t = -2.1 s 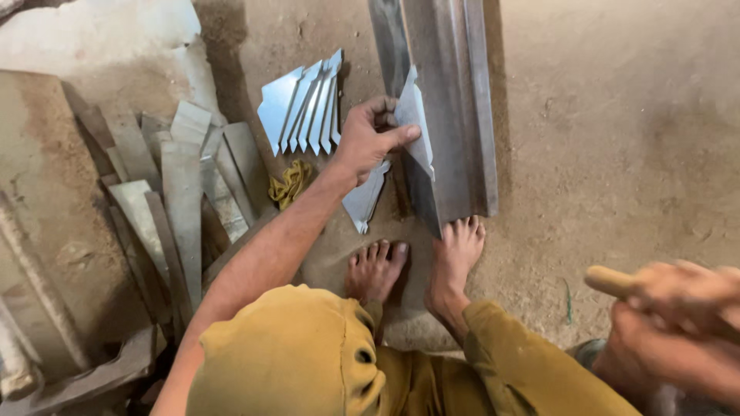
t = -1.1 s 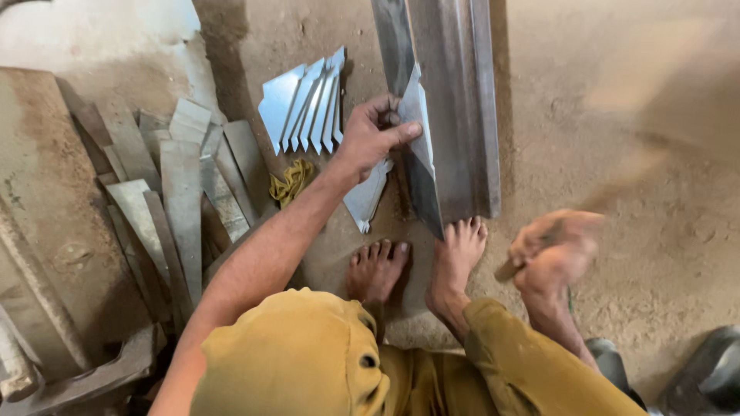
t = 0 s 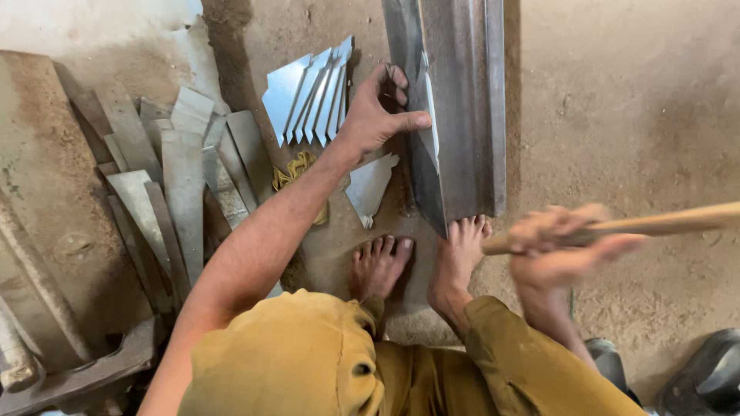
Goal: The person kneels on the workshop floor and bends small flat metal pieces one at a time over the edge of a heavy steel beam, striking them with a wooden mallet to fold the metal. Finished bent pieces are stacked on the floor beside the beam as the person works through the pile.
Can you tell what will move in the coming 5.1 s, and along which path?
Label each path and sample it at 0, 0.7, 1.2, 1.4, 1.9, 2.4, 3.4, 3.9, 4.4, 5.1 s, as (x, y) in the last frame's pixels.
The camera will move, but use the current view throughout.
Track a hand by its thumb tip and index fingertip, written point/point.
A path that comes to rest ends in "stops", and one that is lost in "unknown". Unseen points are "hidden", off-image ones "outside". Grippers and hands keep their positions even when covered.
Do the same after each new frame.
wooden mallet: (700, 217) (510, 141) (665, 138) (596, 131) (590, 165) stops
notched triangular metal piece: (428, 109) (424, 112) (424, 111) (423, 114) (284, 67) (275, 92) stops
notched triangular metal piece: (369, 187) (369, 187) (369, 187) (369, 187) (369, 187) (379, 176) (403, 198) (403, 202) (382, 197) (342, 142)
left hand: (465, 106)/(427, 59) (460, 116)/(424, 68) (457, 115)/(422, 65) (457, 108)/(421, 65) (303, 89)/(268, 36) (369, 190)/(361, 152) (404, 232)/(422, 158) (408, 231)/(417, 162) (392, 219)/(389, 159) (378, 157)/(341, 110)
right hand: (451, 209)/(460, 193) (437, 221)/(446, 200) (459, 205)/(459, 212) (553, 196)/(527, 221) (570, 217)/(578, 220) (572, 210)/(581, 214) (402, 214)/(419, 150) (399, 208)/(405, 151) (395, 200)/(411, 139) (458, 177)/(472, 151)

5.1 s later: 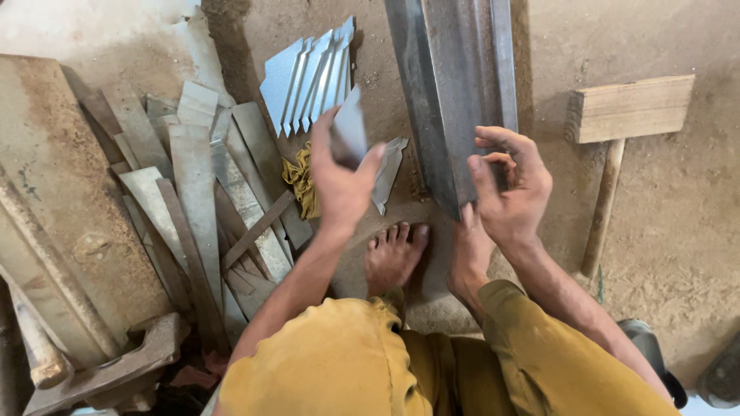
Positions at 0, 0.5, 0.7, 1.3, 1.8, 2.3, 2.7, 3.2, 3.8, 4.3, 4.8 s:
wooden mallet: (619, 132) (619, 132) (619, 132) (619, 132) (633, 130) (706, 118) (623, 125) outside (565, 106) outside (525, 90)
notched triangular metal piece: (349, 127) (412, 117) (411, 114) (393, 100) (412, 85) (430, 91) stops
left hand: (388, 141)/(346, 94) (415, 123)/(405, 71) (411, 124)/(394, 69) (397, 101)/(387, 46) (412, 93)/(403, 47) (427, 102)/(420, 58) (429, 99)/(426, 57) (431, 98)/(426, 53) (430, 100)/(425, 62) stops
right hand: (473, 155)/(487, 127) (428, 182)/(426, 126) (424, 177)/(426, 127) (450, 176)/(460, 138) (456, 191)/(457, 172) (446, 201)/(448, 181) (563, 204)/(546, 218) (454, 190)/(458, 165) (448, 191)/(453, 175) (455, 189)/(462, 166) (493, 164)/(496, 176)

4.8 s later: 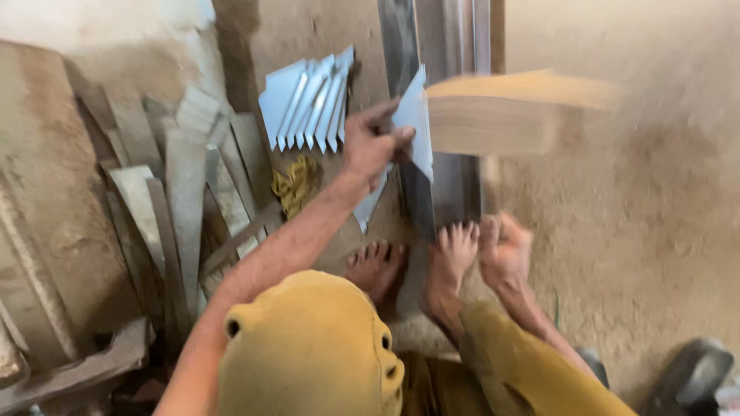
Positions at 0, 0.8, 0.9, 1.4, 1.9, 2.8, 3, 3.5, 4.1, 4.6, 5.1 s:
wooden mallet: (497, 133) (690, 291) (650, 182) (680, 206) (588, 119) (500, 149) (673, 202) (600, 140) (588, 160) stops
notched triangular metal piece: (414, 119) (417, 118) (417, 119) (418, 119) (416, 118) (419, 119) (418, 120) (416, 121) (282, 81) (274, 97) (274, 97)
notched triangular metal piece: (368, 206) (368, 206) (368, 206) (368, 206) (368, 206) (368, 206) (368, 206) (368, 206) (368, 206) (375, 183) (372, 154)
left hand: (416, 129)/(410, 98) (445, 114)/(439, 94) (444, 117)/(438, 99) (447, 115)/(437, 98) (445, 113)/(431, 90) (449, 126)/(417, 76) (446, 125)/(415, 76) (442, 122)/(414, 76) (297, 100)/(271, 46) (368, 201)/(362, 170) (385, 149)/(364, 114)
right hand: (467, 194)/(469, 205) (433, 217)/(432, 203) (424, 227)/(422, 206) (433, 226)/(432, 215) (427, 219)/(429, 206) (430, 224)/(433, 213) (435, 225)/(437, 215) (548, 200)/(517, 226) (539, 220)/(569, 221) (536, 219)/(571, 213) (456, 215)/(486, 182)

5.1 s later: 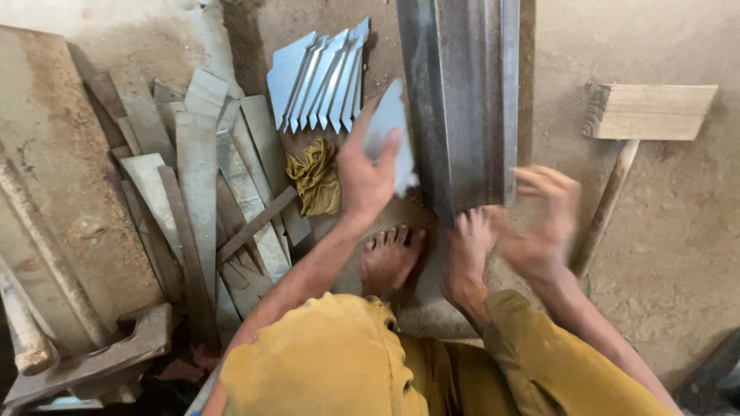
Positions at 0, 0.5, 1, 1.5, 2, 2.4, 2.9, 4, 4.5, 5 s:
wooden mallet: (636, 133) (636, 133) (636, 133) (637, 131) (533, 124) (642, 180) outside outside (593, 120) (717, 299)
notched triangular metal piece: (391, 134) (414, 120) (413, 120) (403, 97) (428, 95) (432, 96) stops
left hand: (403, 128)/(380, 90) (414, 134)/(405, 92) (421, 139)/(411, 96) (403, 103)/(393, 54) (433, 104)/(429, 53) (429, 111)/(426, 62) (430, 107)/(425, 58) (432, 104)/(429, 62) (438, 100)/(437, 66) (462, 90)/(457, 66)
right hand: (482, 198)/(516, 162) (420, 182)/(428, 135) (418, 178)/(425, 131) (446, 214)/(445, 199) (448, 207)/(445, 184) (437, 203)/(441, 191) (442, 200)/(449, 186) (447, 212)/(452, 194) (450, 211)/(453, 201) (451, 207)/(452, 193)

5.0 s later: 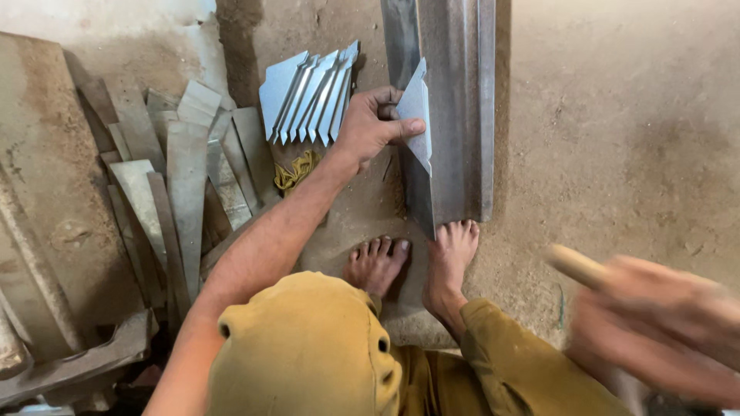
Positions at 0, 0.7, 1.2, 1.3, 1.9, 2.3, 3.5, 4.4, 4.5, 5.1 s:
wooden mallet: (671, 312) (685, 277) (688, 190) (628, 137) (693, 212) (531, 124) (607, 146) (601, 179) stops
notched triangular metal piece: (416, 112) (418, 113) (417, 115) (417, 114) (419, 112) (418, 111) (416, 113) (269, 80) stops
heavy steel beam: (449, 106) (449, 106) (449, 106) (449, 106) (449, 106) (449, 106) (449, 106) (443, 77) (442, 74) (467, 72)
left hand: (443, 113)/(439, 91) (448, 115)/(444, 93) (449, 113)/(438, 95) (446, 116)/(437, 97) (457, 120)/(423, 70) (462, 127)/(425, 70) (458, 118)/(419, 71) (432, 226)/(419, 126) (437, 233)/(420, 131) (464, 232)/(444, 129)
right hand: (433, 221)/(434, 207) (431, 221)/(432, 208) (429, 224)/(435, 218) (427, 229)/(433, 224) (432, 220)/(435, 209) (423, 220)/(435, 217) (576, 201)/(536, 231) (470, 229)/(451, 221) (460, 223)/(442, 223) (499, 206)/(490, 212)

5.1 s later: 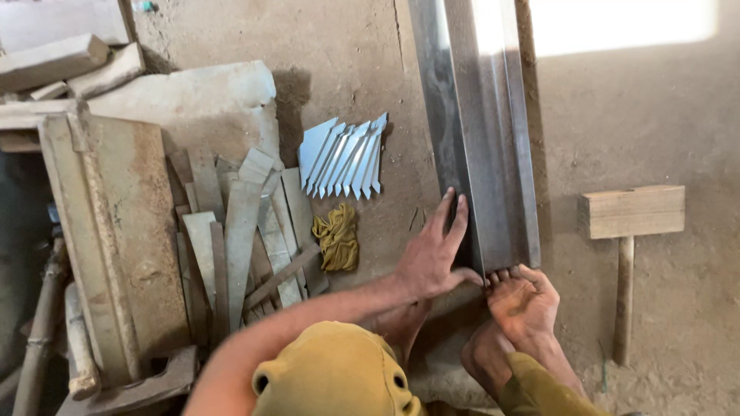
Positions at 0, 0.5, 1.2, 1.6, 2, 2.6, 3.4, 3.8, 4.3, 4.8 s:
stack of bent metal pieces: (343, 156) (343, 162) (307, 151) (390, 104) (388, 110) stops
pile of long metal strips: (242, 237) (242, 237) (242, 237) (242, 237) (242, 237) (236, 258) (238, 254) (233, 266) (230, 252) (230, 252)
left hand: (490, 282)/(466, 187) (359, 166)/(390, 172) (285, 149)/(297, 136) (419, 133)/(368, 92) (350, 251)/(323, 198) (315, 240)/(296, 197) (321, 288)/(269, 223) (278, 304)/(255, 216) (300, 219)/(267, 165) (289, 194)/(280, 173)
right hand: (524, 257)/(516, 263) (566, 296)/(566, 285) (520, 283)/(526, 277) (514, 280)/(511, 273) (458, 284)/(456, 268) (460, 280)/(457, 262) (458, 280)/(456, 263) (455, 277)/(456, 266) (456, 279)/(455, 263) (448, 274)/(452, 267)

